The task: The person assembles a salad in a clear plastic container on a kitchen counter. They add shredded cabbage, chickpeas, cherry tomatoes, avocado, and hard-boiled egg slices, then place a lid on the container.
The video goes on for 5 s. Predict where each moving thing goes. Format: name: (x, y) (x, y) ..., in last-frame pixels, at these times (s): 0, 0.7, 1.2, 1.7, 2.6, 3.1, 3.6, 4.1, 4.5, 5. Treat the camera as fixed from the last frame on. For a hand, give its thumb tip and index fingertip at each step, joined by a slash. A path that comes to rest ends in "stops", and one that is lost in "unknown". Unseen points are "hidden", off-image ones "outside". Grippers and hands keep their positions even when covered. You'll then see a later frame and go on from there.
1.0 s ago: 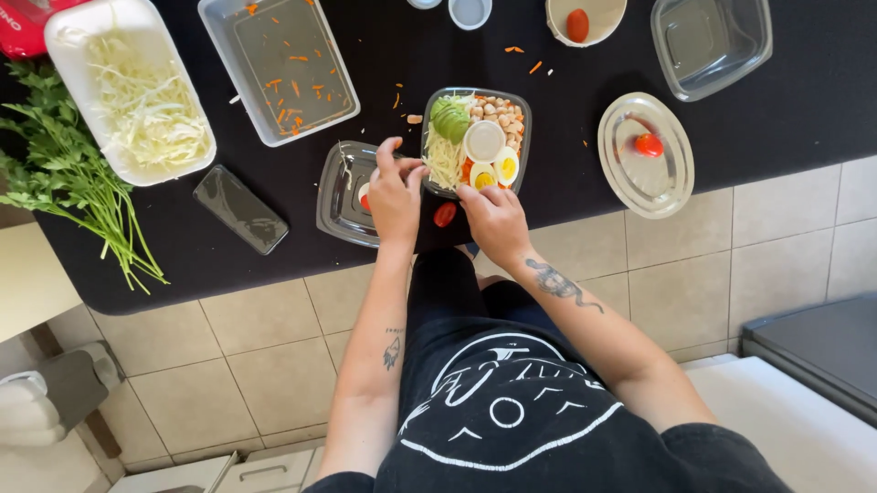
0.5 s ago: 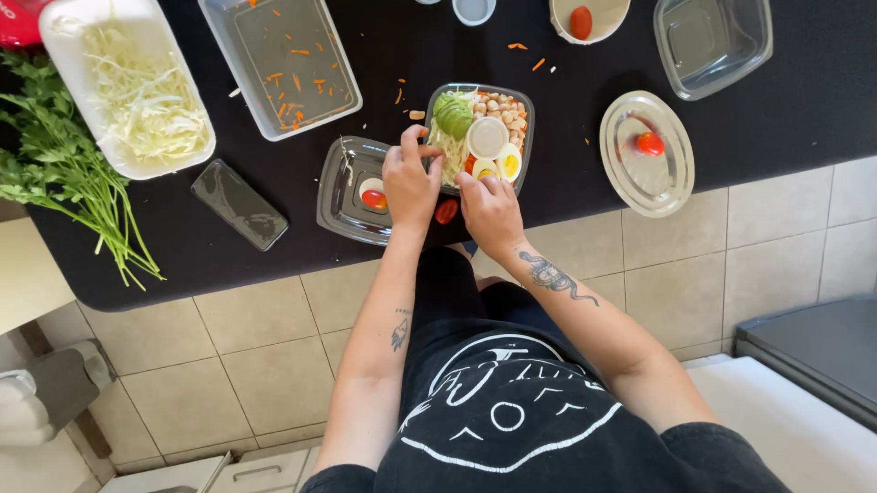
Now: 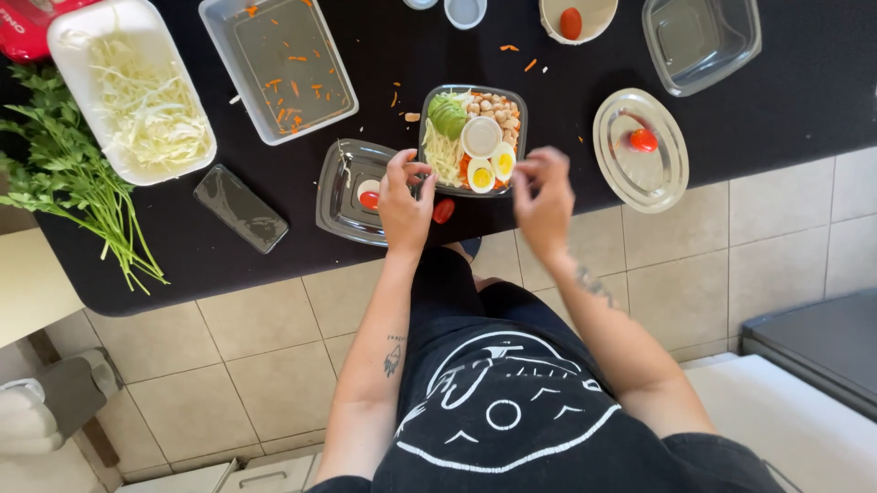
small lidded dressing cup: (481, 137) (491, 121) (578, 114) (586, 125) (476, 138) stops
left hand: (435, 176)/(414, 153) (469, 137)/(441, 119) (440, 151)/(475, 150) (452, 149)/(472, 149) (451, 163)/(449, 153) (466, 147)/(466, 132) (467, 148)/(466, 128) (477, 193)/(454, 167) (423, 175)/(397, 155) (432, 178)/(415, 149)
right hand: (512, 171)/(519, 162) (517, 120)/(551, 104) (607, 114)/(647, 110) (617, 124)/(655, 120) (499, 128)/(507, 103) (496, 127)/(504, 99) (492, 127)/(508, 99) (503, 181)/(533, 142) (509, 173)/(539, 144) (499, 172)/(508, 151)

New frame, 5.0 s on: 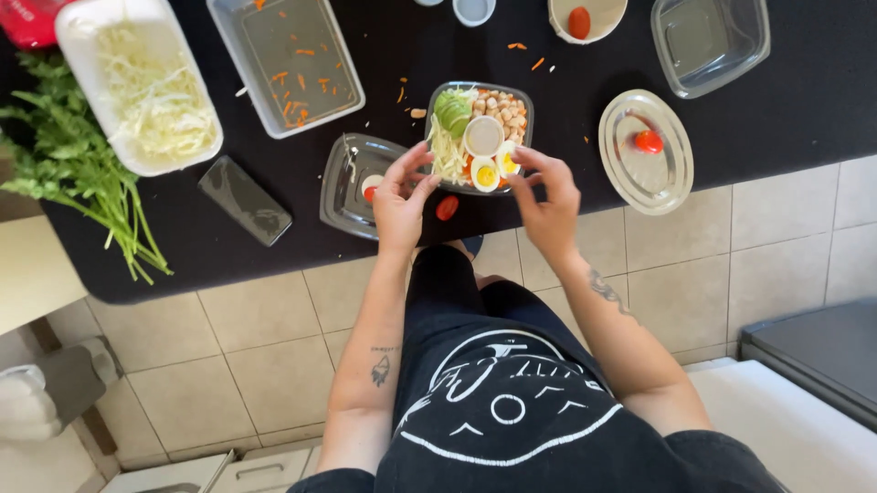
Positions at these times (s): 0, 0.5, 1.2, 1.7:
left hand: (440, 180)/(425, 150) (532, 291)/(545, 300) (373, 238)/(367, 199) (370, 206)/(381, 168)
right hand: (507, 175)/(517, 154) (538, 301)/(529, 242) (458, 251)/(439, 226) (436, 221)/(435, 202)

